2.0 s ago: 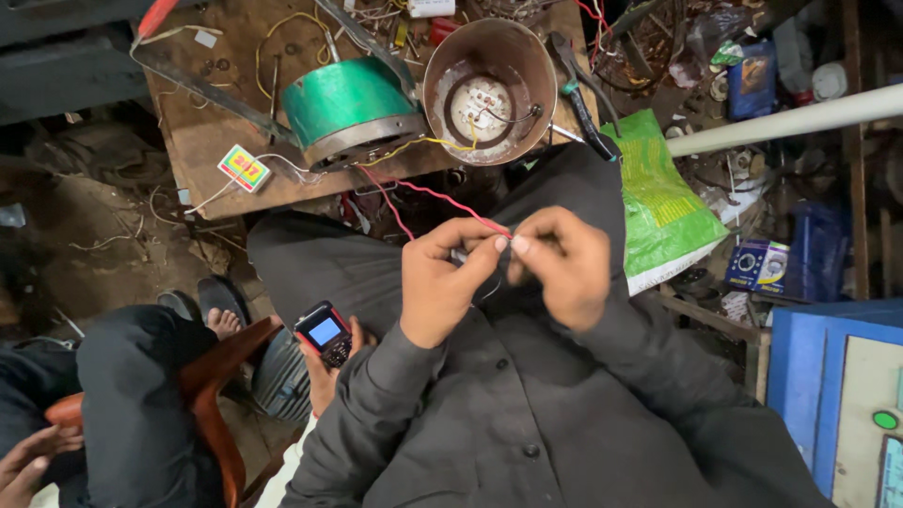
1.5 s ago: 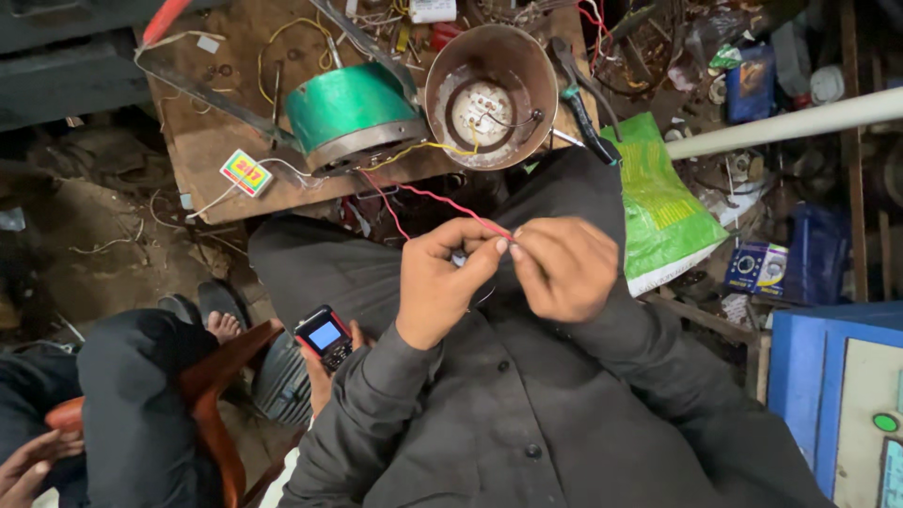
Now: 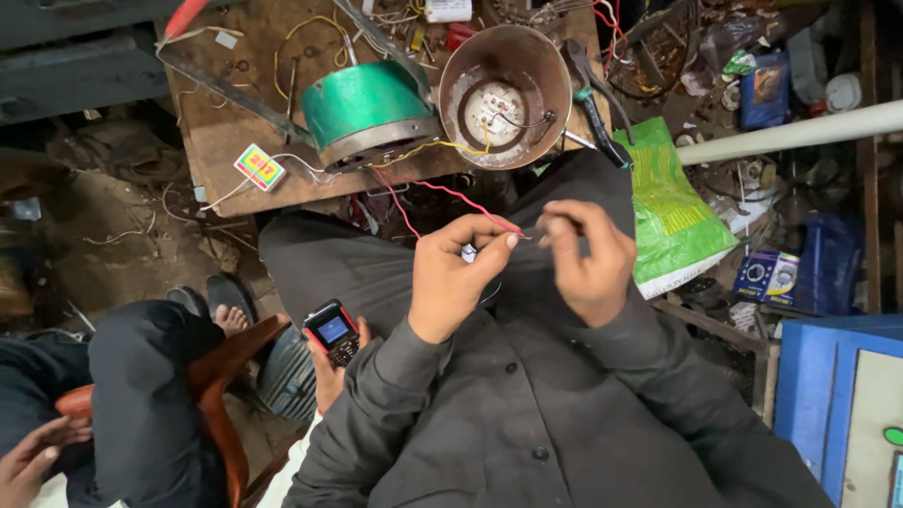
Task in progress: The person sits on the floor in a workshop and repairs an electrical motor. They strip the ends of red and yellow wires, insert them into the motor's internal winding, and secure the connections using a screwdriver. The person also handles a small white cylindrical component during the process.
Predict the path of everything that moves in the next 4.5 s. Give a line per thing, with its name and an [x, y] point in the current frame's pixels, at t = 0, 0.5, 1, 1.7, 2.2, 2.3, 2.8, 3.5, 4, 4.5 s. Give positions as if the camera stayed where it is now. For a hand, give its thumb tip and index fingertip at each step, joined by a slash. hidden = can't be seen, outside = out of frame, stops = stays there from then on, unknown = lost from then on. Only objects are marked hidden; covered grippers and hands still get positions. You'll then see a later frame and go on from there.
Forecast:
red wire: [470, 203] [461, 201] [461, 201] [473, 196] [454, 217] [451, 221] [419, 222] [461, 205] [474, 202] [428, 200]
white cylindrical capacitor: [468, 253] [462, 255] [463, 255] [465, 253] [457, 237] [428, 245] hidden hidden hidden [431, 196]
left hand: [510, 241]/[512, 234] [504, 242]/[506, 234] [502, 241]/[504, 234] [504, 242]/[497, 226] [506, 253]/[502, 234] [502, 250]/[496, 232] [425, 229]/[415, 219] [456, 212]/[453, 201] [468, 211]/[463, 201] [419, 211]/[419, 194]
right hand: [551, 219]/[550, 218] [520, 243]/[521, 236] [522, 239]/[525, 235] [525, 232]/[535, 224] [527, 232]/[529, 235] [525, 231]/[522, 238] [431, 297]/[429, 277] [501, 220]/[503, 201] [490, 195]/[503, 183] [509, 181]/[507, 164]

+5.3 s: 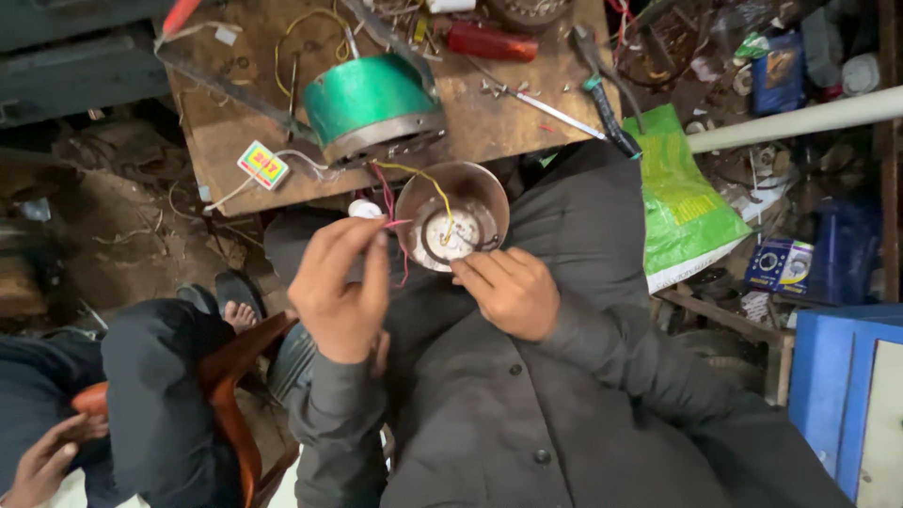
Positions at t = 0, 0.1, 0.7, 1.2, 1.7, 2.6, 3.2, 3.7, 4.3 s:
round metal motor cover: [453, 216] [445, 219] [450, 223] [451, 222] [452, 225] [475, 205] [496, 178] [514, 132] [526, 125]
red wire: [392, 223] [405, 229] [388, 230] [431, 237] [398, 188] [415, 180] [412, 171] [455, 184] [503, 199]
white cylindrical capacitor: [365, 212] [371, 212] [395, 207] [436, 265] [452, 234] [477, 186] stops
left hand: [376, 234]/[372, 219] [389, 242]/[389, 223] [375, 231]/[373, 217] [426, 248]/[424, 241] [426, 228]/[427, 224] [443, 206]/[448, 197] [468, 193]/[466, 178] [484, 165]/[479, 160] [487, 160]/[479, 151]
right hand: [456, 279]/[454, 260] [462, 282]/[454, 265] [482, 279]/[466, 264] [484, 279]/[467, 263] [484, 280]/[466, 265] [526, 265]/[501, 241] [575, 211]/[542, 189] [593, 135]/[574, 119] [583, 136]/[558, 118]

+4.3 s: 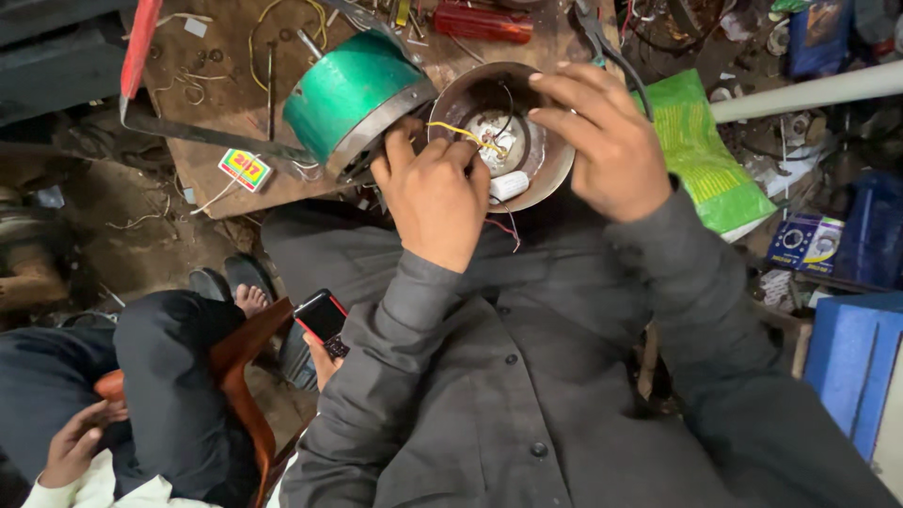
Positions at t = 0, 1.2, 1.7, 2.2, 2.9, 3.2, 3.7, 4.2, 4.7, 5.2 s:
red wire: [494, 200] [473, 167] [462, 173] [488, 173] [489, 161] [489, 156] [489, 149] [489, 158] [488, 169] [496, 136]
left hand: [476, 160]/[467, 151] [450, 190]/[461, 152] [451, 166]/[455, 144] [474, 149]/[471, 147] [472, 128]/[472, 132] [472, 123]/[474, 125] [476, 118]/[469, 127] [476, 127]/[476, 139] [478, 154]/[487, 138] [487, 145]/[482, 126]
right hand: [576, 133]/[548, 115] [493, 155]/[500, 147] [519, 141]/[513, 112] [550, 134]/[543, 113] [553, 130]/[552, 106] [558, 128]/[552, 106] [565, 129]/[556, 110] [564, 127]/[554, 108] [555, 130]/[553, 110] [512, 163]/[511, 134]

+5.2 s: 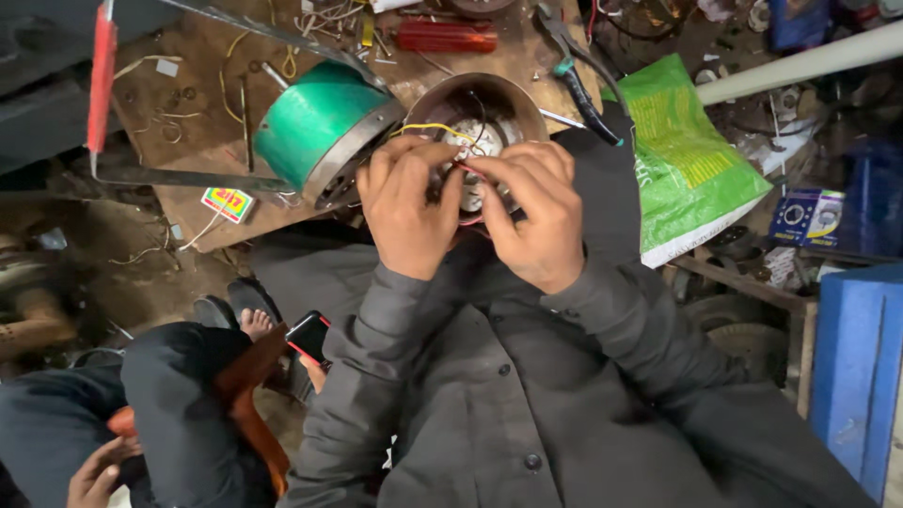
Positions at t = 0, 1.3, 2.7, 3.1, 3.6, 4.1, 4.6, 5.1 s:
round metal motor cover: [476, 141] [476, 141] [476, 141] [472, 169] [452, 189] [441, 195] stops
red wire: [463, 164] [454, 176] [431, 221] [427, 234] [418, 225] [423, 218] stops
left hand: [457, 171]/[449, 154] [443, 176]/[437, 165] [468, 250]/[430, 242] [504, 248]/[453, 191] [475, 253]/[438, 200] stops
right hand: [481, 189]/[476, 162] [469, 183]/[473, 173] [460, 175]/[457, 167] [454, 183]/[453, 172] [440, 193]/[440, 188] [450, 192]/[445, 183] [453, 186]/[460, 177] [447, 184]/[451, 172]

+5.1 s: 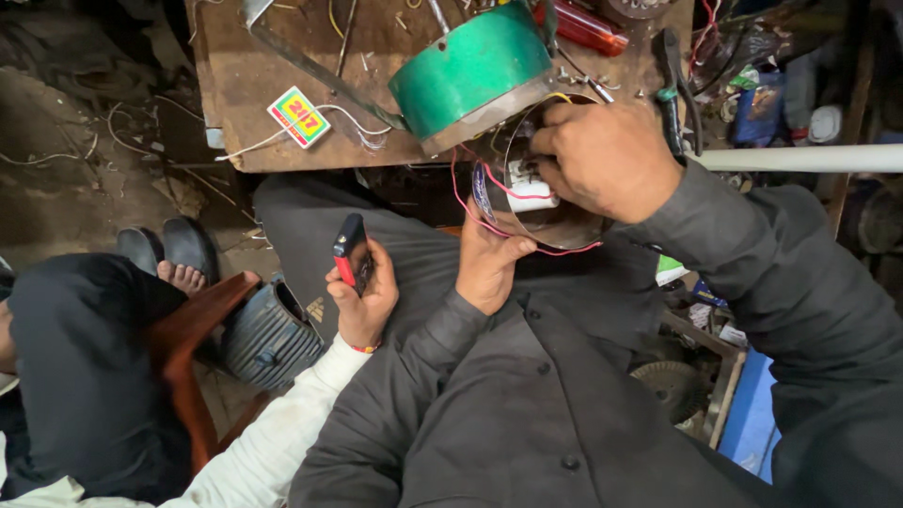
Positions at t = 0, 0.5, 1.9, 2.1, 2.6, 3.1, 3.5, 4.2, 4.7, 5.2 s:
round metal motor cover: [542, 171] [547, 173] [543, 173] [542, 175] [546, 182] [546, 182] [548, 180] [548, 182] [554, 175] [566, 178]
right hand: [545, 168]/[549, 157] [544, 169]/[543, 155] [536, 182]/[541, 164] [541, 176]/[544, 158] [545, 165]/[548, 155] [546, 165]/[551, 157] [545, 170]/[550, 161] [550, 166]/[546, 160] [544, 174]/[546, 156] [702, 126]/[705, 112]

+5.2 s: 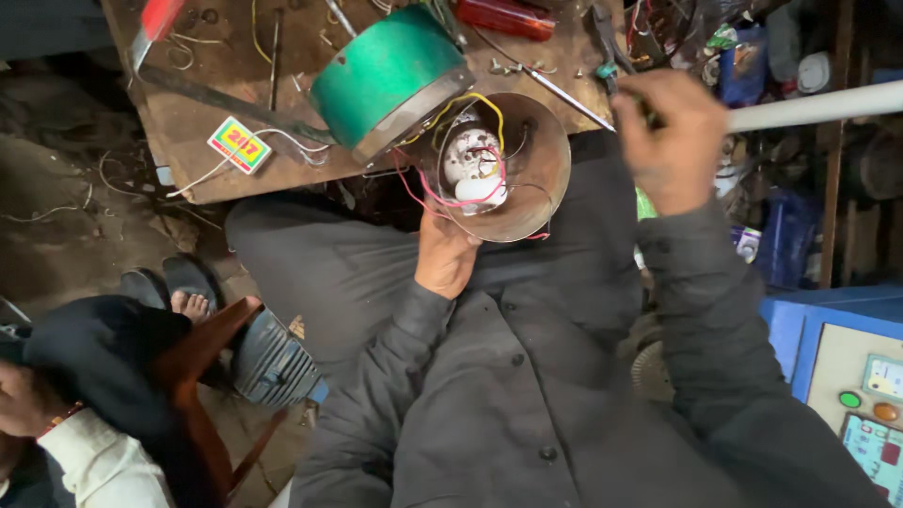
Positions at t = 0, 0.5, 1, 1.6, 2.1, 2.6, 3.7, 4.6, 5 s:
thin screwdriver: [571, 100] [553, 90] [553, 90] [610, 145] [624, 148] [461, 138] [474, 135] stops
right hand: [626, 95]/[626, 81] [576, 109]/[578, 88] [561, 105]/[569, 91] [577, 152]/[588, 131] [567, 143]/[587, 119] [492, 149]/[489, 134] [487, 150]/[481, 134] [486, 148]/[478, 131] [490, 144]/[481, 135]

